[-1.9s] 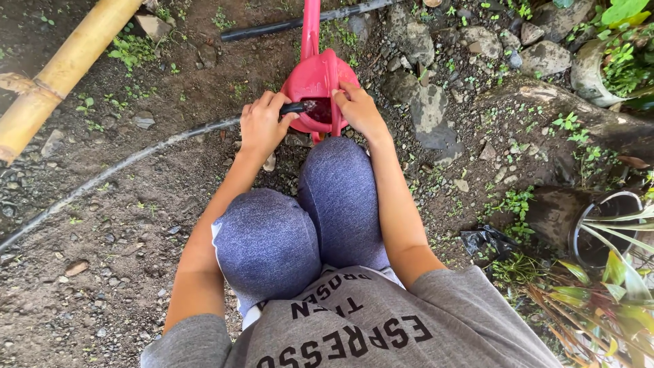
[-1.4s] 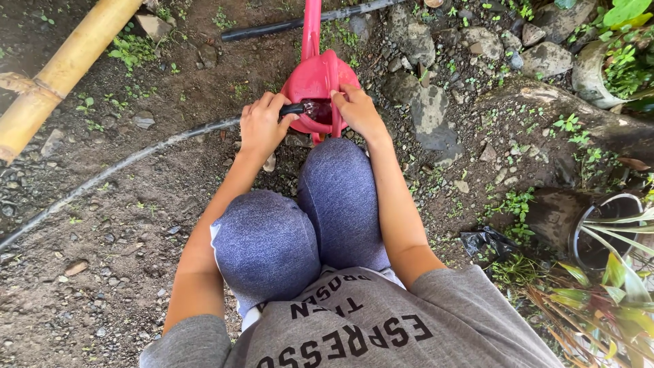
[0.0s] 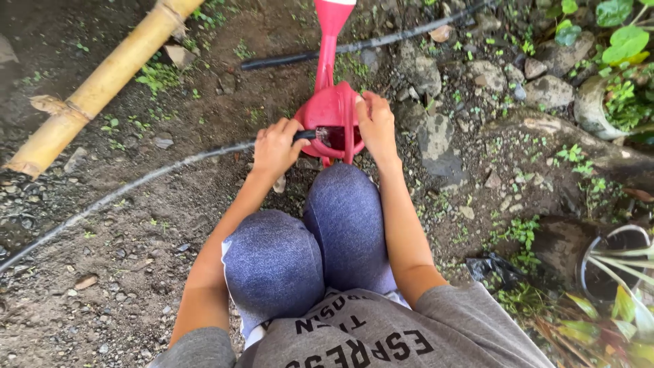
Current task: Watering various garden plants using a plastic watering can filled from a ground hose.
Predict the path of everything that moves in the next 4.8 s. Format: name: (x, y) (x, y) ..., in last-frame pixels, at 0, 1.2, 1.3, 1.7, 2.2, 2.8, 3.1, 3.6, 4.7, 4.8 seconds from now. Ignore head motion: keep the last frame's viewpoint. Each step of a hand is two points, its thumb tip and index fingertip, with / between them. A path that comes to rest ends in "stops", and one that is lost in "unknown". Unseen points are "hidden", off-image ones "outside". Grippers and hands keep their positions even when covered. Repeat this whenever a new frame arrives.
red plastic watering can: (331, 116) (334, 122) (334, 122) (334, 122) (334, 122) (334, 122) (334, 122) (337, 143) outside outside
dusty black hose: (153, 175) (109, 112) (111, 110) (115, 104) (132, 103) (138, 102) (172, 66) stops
long black hose: (368, 43) (431, 12) (427, 3) outside (421, 21) (412, 29) (462, 41) stops
left hand: (304, 142)/(299, 131) (225, 34)/(238, 15) (221, 30)/(228, 11) (226, 31)/(232, 4) (247, 66)/(253, 45) (265, 74)/(267, 56) (275, 90)/(269, 85) (329, 131)/(329, 132) unknown
right hand: (360, 102)/(363, 97) (287, 35)/(281, 23) (285, 24)/(280, 9) (291, 29)/outside (289, 50)/(281, 39) (272, 60)/(266, 51) (345, 62)/(367, 65) (340, 127)/(345, 141) unknown

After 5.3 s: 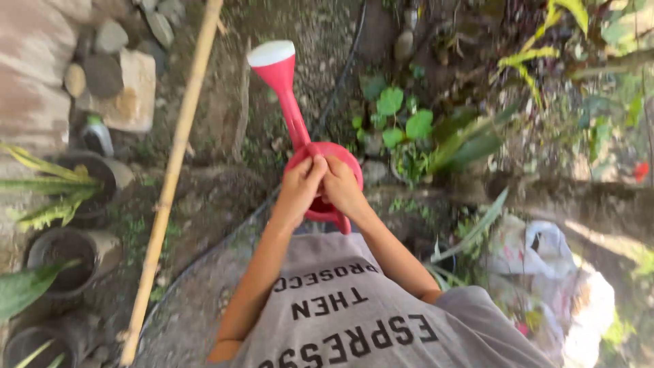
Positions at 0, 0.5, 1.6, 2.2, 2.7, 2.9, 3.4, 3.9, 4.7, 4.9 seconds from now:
red plastic watering can: (321, 174) (314, 29) outside outside outside outside outside outside outside outside
left hand: (321, 161)/(324, 158) outside/(313, 7) outside outside outside outside outside outside outside outside
right hand: (320, 162)/(313, 167) (305, 1)/(297, 8) outside outside outside outside outside outside outside outside

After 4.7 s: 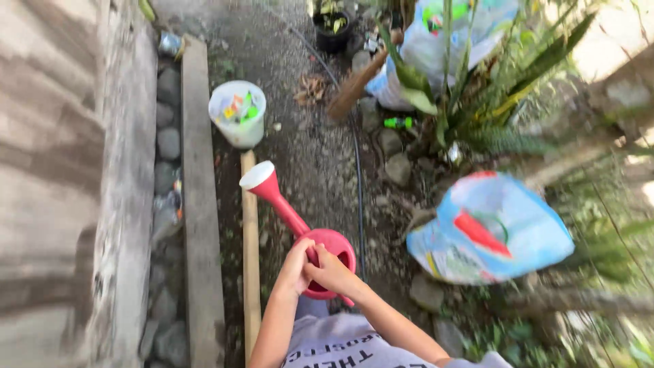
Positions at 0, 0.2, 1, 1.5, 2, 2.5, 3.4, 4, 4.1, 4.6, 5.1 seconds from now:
red plastic watering can: (321, 256) (309, 186) outside outside outside outside outside outside outside outside outside
left hand: (317, 237)/(315, 247) (314, 180)/(313, 186) outside outside outside outside outside outside outside outside outside
right hand: (303, 268)/(308, 254) (284, 185)/(292, 184) outside outside outside outside outside outside outside outside outside

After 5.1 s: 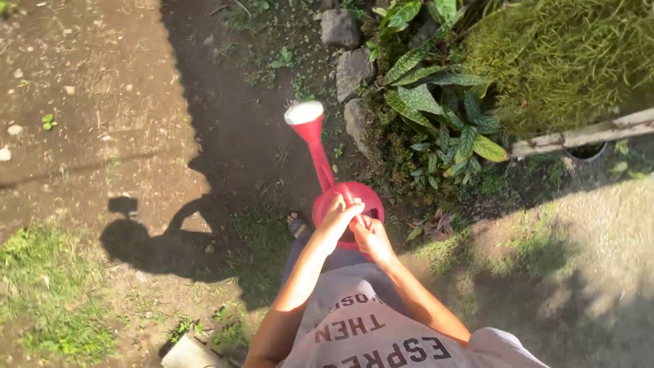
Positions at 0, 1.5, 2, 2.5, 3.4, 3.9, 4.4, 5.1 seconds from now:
red plastic watering can: (345, 208) outside outside outside outside outside outside outside
left hand: (367, 203)/(354, 199) outside/(304, 12) outside outside outside outside outside outside
right hand: (353, 223)/(359, 234) outside outside outside outside outside outside outside

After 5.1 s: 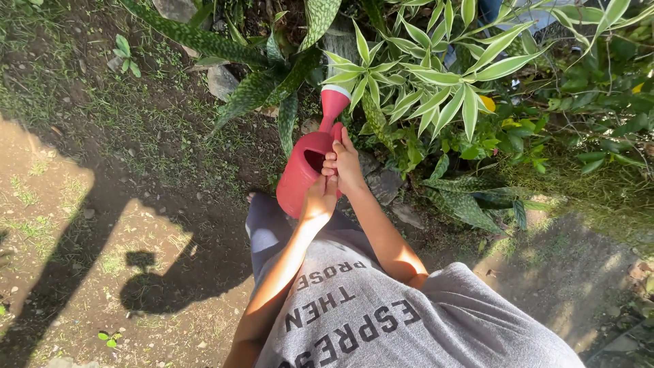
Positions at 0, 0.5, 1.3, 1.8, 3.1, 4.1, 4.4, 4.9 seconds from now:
red plastic watering can: (311, 169) (285, 157) (127, 105) (102, 72) outside outside outside outside
left hand: (338, 178)/(336, 180) (306, 169)/(306, 175) (151, 119)/(165, 133) (108, 74)/(124, 95) outside/(14, 34) outside outside outside
right hand: (337, 143)/(346, 129) (314, 134)/(328, 123) (142, 71)/(171, 56) (141, 46)/(181, 35) (57, 13)/(95, 22) outside outside outside

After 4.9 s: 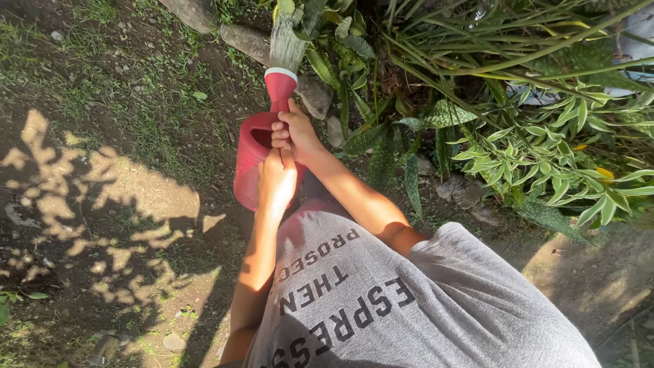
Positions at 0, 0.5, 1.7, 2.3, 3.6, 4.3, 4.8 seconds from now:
red plastic watering can: (266, 153) (250, 133) (183, 87) (104, 37) outside outside outside
left hand: (286, 149)/(290, 160) (276, 121)/(276, 135) (211, 76)/(206, 96) (148, 38)/(135, 55) outside outside outside
right hand: (280, 113)/(289, 95) (269, 88)/(274, 73) (230, 53)/(245, 48) (169, 9)/(193, 5) outside outside outside

